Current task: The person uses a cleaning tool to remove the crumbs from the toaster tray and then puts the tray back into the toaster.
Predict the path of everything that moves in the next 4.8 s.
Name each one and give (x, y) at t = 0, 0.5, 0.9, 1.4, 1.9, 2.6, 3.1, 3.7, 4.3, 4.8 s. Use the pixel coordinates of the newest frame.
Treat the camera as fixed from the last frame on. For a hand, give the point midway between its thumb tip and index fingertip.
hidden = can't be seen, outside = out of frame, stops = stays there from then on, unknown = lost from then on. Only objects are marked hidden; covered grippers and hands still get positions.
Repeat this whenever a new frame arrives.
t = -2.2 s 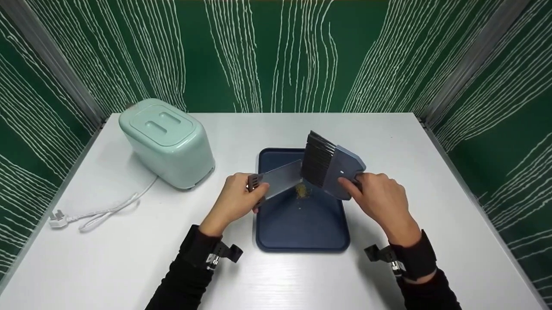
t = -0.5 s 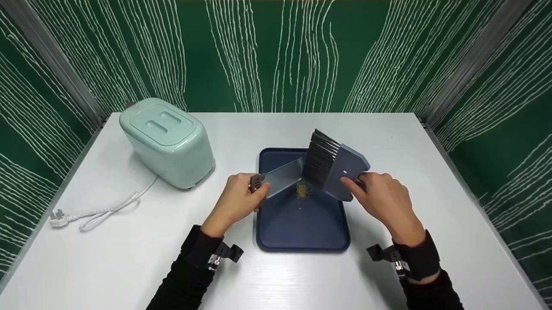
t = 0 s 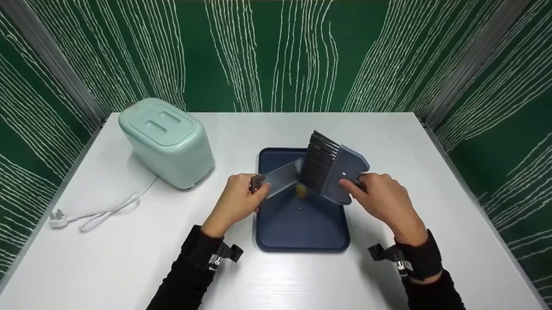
blue hand brush with black bristles: (337, 171) (345, 166) (338, 169) (335, 172) (340, 170) (342, 167) (335, 173) (347, 169) (326, 183) (328, 185)
right hand: (364, 189) (370, 185) (364, 188) (362, 190) (364, 189) (367, 187) (362, 191) (373, 190) (353, 197) (357, 196)

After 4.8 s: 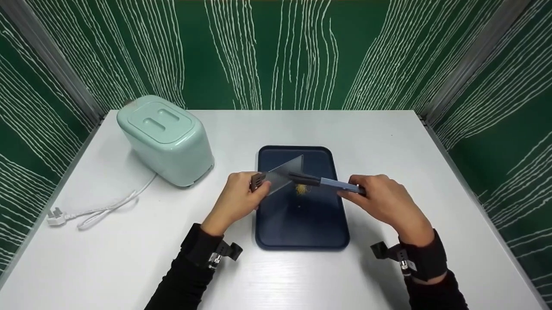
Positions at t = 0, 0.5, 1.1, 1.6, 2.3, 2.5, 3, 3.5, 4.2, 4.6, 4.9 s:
blue hand brush with black bristles: (328, 183) (335, 175) (338, 161) (328, 167) (325, 175) (323, 180) (333, 177) (317, 195) (314, 199) (316, 192) (319, 187)
right hand: (357, 194) (366, 187) (368, 182) (363, 185) (362, 193) (361, 197) (362, 194) (336, 194) (336, 194) (343, 188) (347, 186)

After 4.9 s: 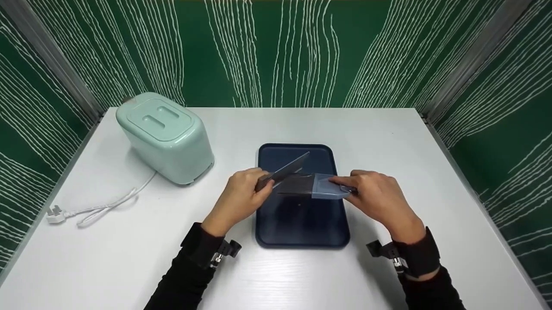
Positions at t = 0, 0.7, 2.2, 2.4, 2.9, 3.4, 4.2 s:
metal toaster crumb tray: (284, 171) (286, 171) (284, 169) (284, 169) (285, 170) (283, 169) (273, 171)
blue hand brush with black bristles: (319, 186) (328, 183) (327, 181) (329, 177) (326, 178) (325, 184) (320, 182)
right hand: (347, 184) (357, 182) (359, 179) (361, 174) (357, 175) (355, 182) (352, 177)

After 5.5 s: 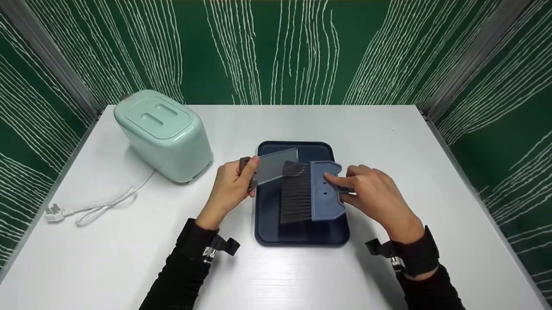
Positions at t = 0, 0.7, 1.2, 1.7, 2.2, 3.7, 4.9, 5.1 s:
metal toaster crumb tray: (272, 166) (273, 165) (279, 166) (281, 167) (282, 168) (285, 167) (277, 164) (278, 163)
blue hand brush with black bristles: (317, 191) (329, 182) (328, 183) (327, 188) (329, 188) (330, 200) (370, 154) (376, 150)
left hand: (266, 171) (269, 172) (273, 175) (273, 176) (280, 173) (285, 173) (272, 172) (273, 171)
right hand: (344, 184) (359, 178) (358, 178) (361, 185) (362, 185) (357, 200) (398, 180) (402, 174)

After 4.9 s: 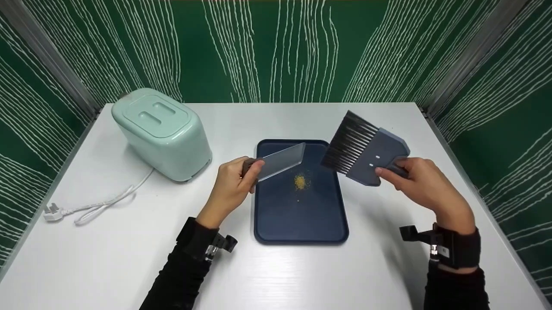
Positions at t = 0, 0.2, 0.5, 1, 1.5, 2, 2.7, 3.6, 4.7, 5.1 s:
metal toaster crumb tray: (276, 163) (277, 162) (277, 162) (275, 160) (275, 160) (275, 160) (276, 160) (288, 154) (291, 152) (298, 144)
blue hand brush with black bristles: (369, 152) (375, 148) (382, 144) (384, 156) (380, 170) stops
left hand: (270, 171) (272, 170) (271, 170) (270, 169) (269, 169) (270, 168) (271, 170) (281, 165) (297, 171) (304, 181)
right hand: (397, 178) (401, 172) (403, 166) (404, 172) (404, 182) (402, 184) (401, 176) (320, 176) (289, 170) (297, 162)

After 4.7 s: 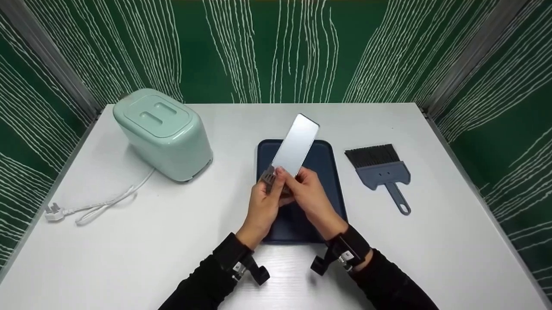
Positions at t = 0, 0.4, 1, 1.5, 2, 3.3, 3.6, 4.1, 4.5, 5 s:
metal toaster crumb tray: (292, 152) (299, 144) (288, 146) (269, 154) (253, 155) (221, 186) (219, 187) (218, 185) (218, 184) (213, 184)
left hand: (298, 171) (304, 180) (296, 199) (278, 199) (242, 174) (194, 128) stops
right hand: (289, 170) (297, 161) (292, 161) (278, 171) (264, 172) (245, 193) (240, 194) (237, 189) (237, 189) (231, 187)

